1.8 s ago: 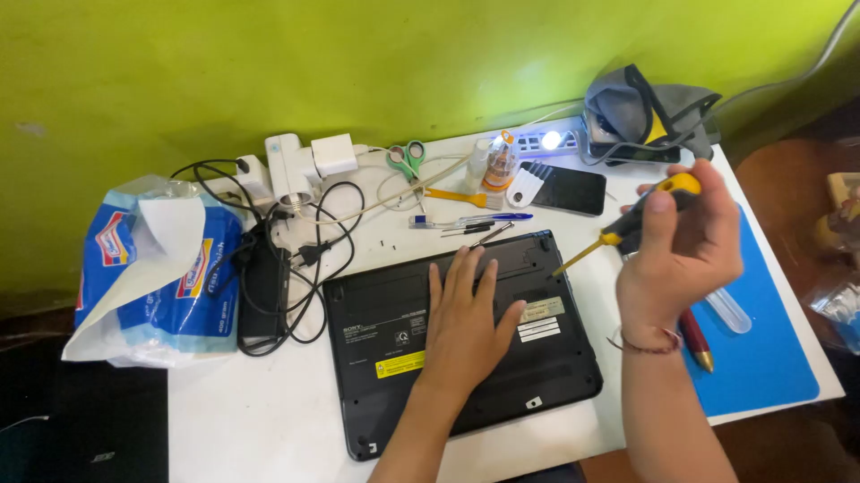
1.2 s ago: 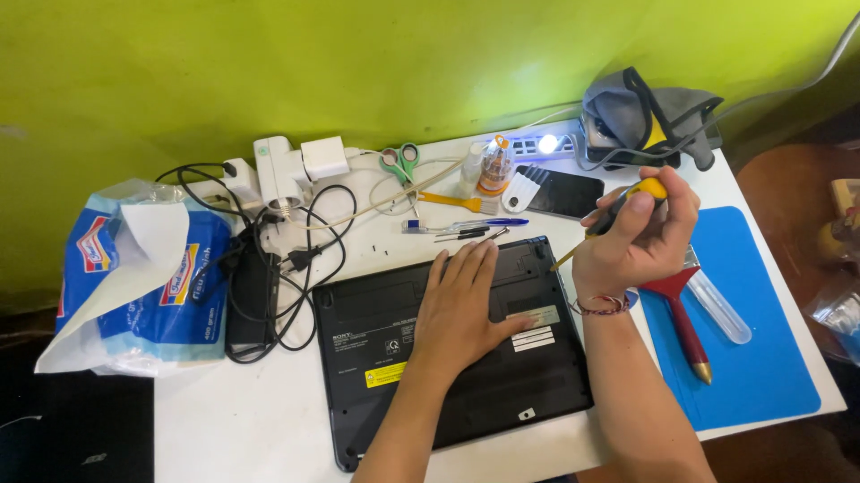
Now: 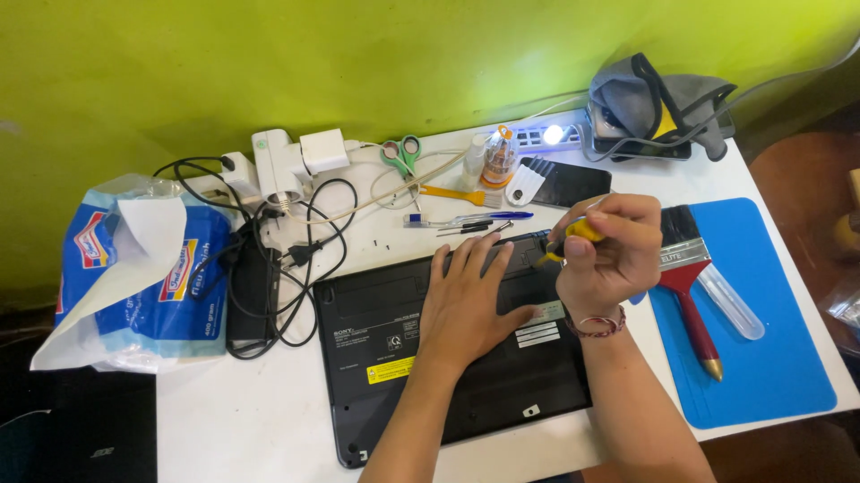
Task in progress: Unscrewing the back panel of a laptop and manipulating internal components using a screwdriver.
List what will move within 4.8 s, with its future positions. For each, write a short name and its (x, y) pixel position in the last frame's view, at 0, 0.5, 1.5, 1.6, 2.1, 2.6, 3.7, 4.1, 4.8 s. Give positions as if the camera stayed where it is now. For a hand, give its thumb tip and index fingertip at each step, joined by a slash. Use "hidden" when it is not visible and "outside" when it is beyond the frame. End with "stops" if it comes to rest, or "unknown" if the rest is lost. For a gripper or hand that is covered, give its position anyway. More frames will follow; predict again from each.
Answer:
yellow and black screwdriver: (570, 240) (570, 238) (576, 227) (582, 228) (581, 221) (577, 224) stops
right hand: (581, 234)/(597, 218) (615, 212)/(585, 215) (633, 207)/(584, 196) (649, 200)/(580, 204) (648, 206)/(584, 185) (631, 204)/(582, 196) (621, 217)/(573, 207) (630, 206)/(571, 205) (609, 220)/(574, 201)

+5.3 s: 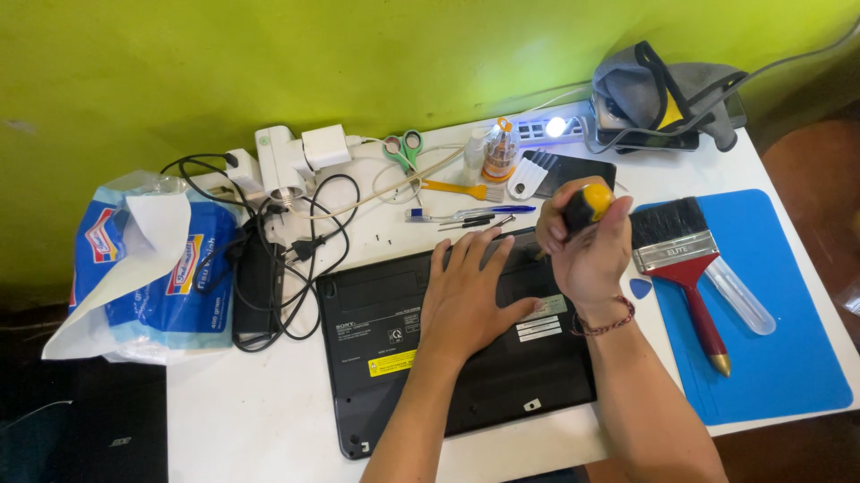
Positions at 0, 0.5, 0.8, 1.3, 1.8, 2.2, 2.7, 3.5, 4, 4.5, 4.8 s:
yellow and black screwdriver: (576, 216) (612, 213) (609, 213) (585, 217) (603, 221) (589, 226) (596, 233) (593, 234) (592, 224) (583, 216) (581, 218)
right hand: (636, 200)/(560, 200) (692, 198)/(606, 194) (684, 195)/(601, 192) (648, 196)/(575, 202) (677, 201)/(596, 209) (643, 205)/(579, 219) (654, 217)/(590, 225) (648, 224)/(601, 209) (653, 194)/(591, 203) (628, 203)/(592, 185) (628, 212)/(592, 186)

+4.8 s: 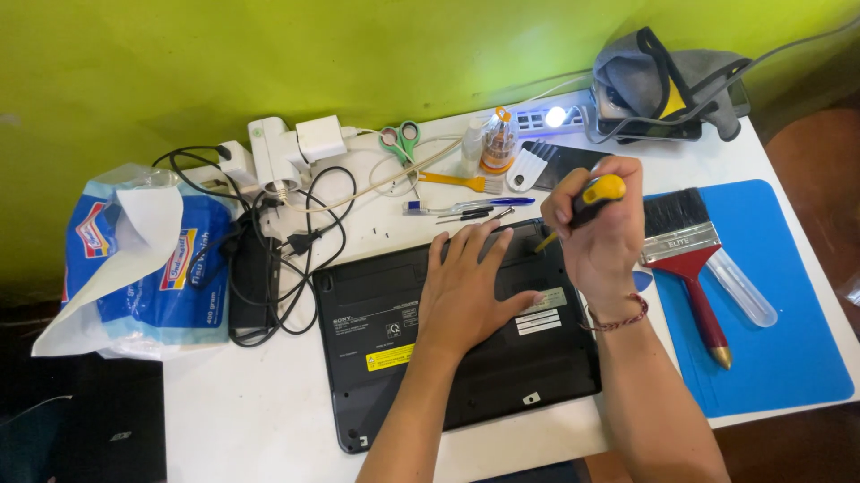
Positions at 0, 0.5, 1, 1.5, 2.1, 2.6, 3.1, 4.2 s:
yellow and black screwdriver: (582, 209) (575, 208) (581, 212) (579, 209) (582, 218) (571, 217) (577, 225) (580, 227)
right hand: (629, 203)/(593, 177) (621, 195)/(578, 177) (644, 196)/(582, 176) (629, 199)/(577, 180) (579, 228)/(620, 188) (586, 210)/(585, 180) (589, 222)/(596, 190) (595, 214)/(597, 197)

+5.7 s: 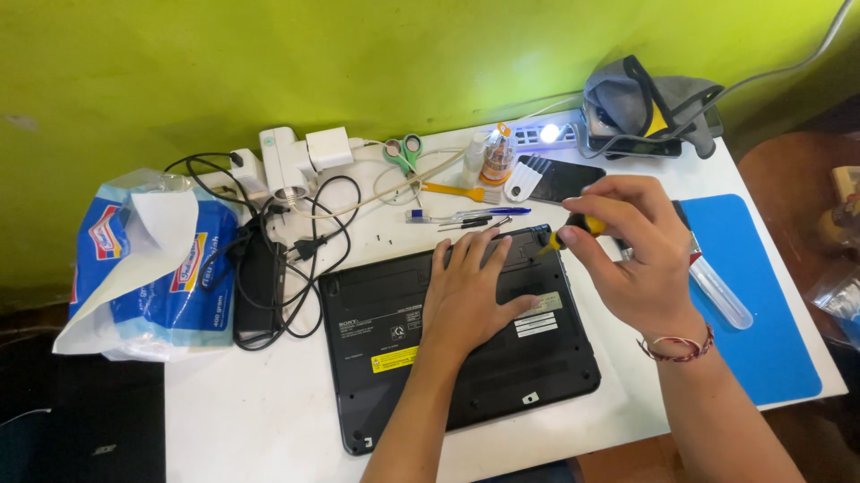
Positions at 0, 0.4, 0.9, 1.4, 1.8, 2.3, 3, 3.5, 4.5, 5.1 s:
yellow and black screwdriver: (566, 233) (568, 228) (579, 224) (590, 223) (569, 237) (599, 234) (609, 241) (632, 245) (612, 250) (611, 247)
small black screw: hidden hidden hidden (536, 252) (513, 267) hidden hidden hidden hidden hidden
left hand: (539, 300)/(508, 240) (538, 300)/(508, 240) (536, 297)/(506, 239) (530, 286)/(510, 236) (514, 275)/(510, 268) (437, 224)/(436, 215) (369, 236)/(371, 230) (502, 294)/(482, 250) (571, 300)/(539, 235) (570, 298)/(539, 235)
right hand: (575, 222)/(574, 201) (578, 219)/(579, 183) (588, 221)/(600, 191) (613, 214)/(628, 186) (589, 229)/(603, 198) (627, 222)/(644, 197) (634, 234)/(652, 208) (652, 239)/(677, 210) (607, 245)/(640, 219) (651, 236)/(616, 215)

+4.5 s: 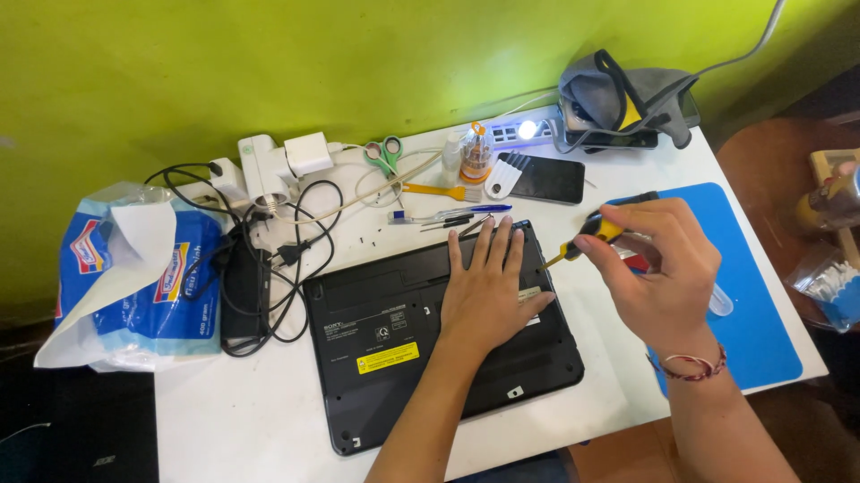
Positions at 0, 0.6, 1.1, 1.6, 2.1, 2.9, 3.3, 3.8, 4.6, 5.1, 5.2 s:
right hand: (579, 238)/(608, 211) (617, 227)/(585, 208) (580, 228)/(589, 214) (601, 231)/(586, 219) (614, 237)/(597, 206) (588, 236)/(597, 199) (586, 235)/(596, 211) (610, 238)/(594, 212) (618, 234)/(616, 220) (567, 246)/(617, 246) (567, 238)/(612, 236)

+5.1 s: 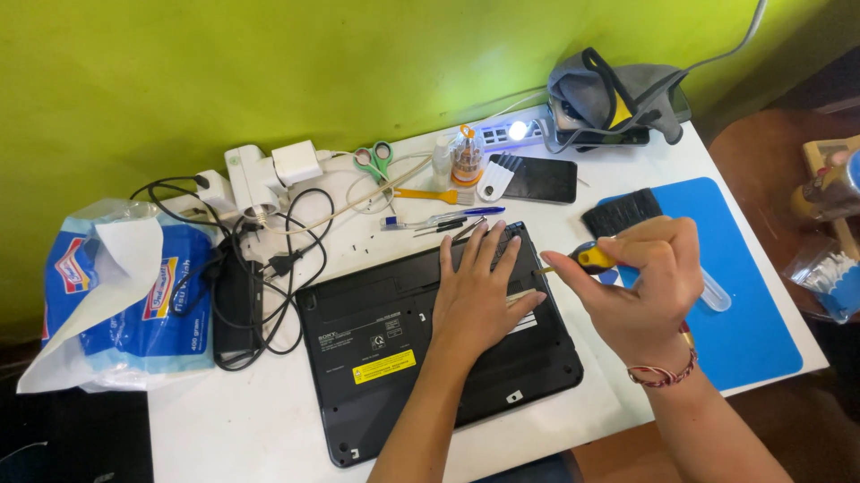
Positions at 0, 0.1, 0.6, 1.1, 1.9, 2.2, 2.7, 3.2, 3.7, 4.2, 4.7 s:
yellow and black screwdriver: (582, 259) (579, 253) (570, 247) (570, 249) (572, 242) (569, 244) (573, 249) (572, 246) (580, 244) (583, 255) (578, 242)
right hand: (558, 248)/(609, 247) (558, 240)/(603, 237) (548, 251)/(582, 226) (541, 250)/(583, 233) (607, 238)/(587, 227) (599, 244)/(583, 220) (584, 238)/(592, 218) (587, 241)/(589, 213) (597, 238)/(606, 212) (548, 254)/(596, 235) (599, 241)/(582, 218)

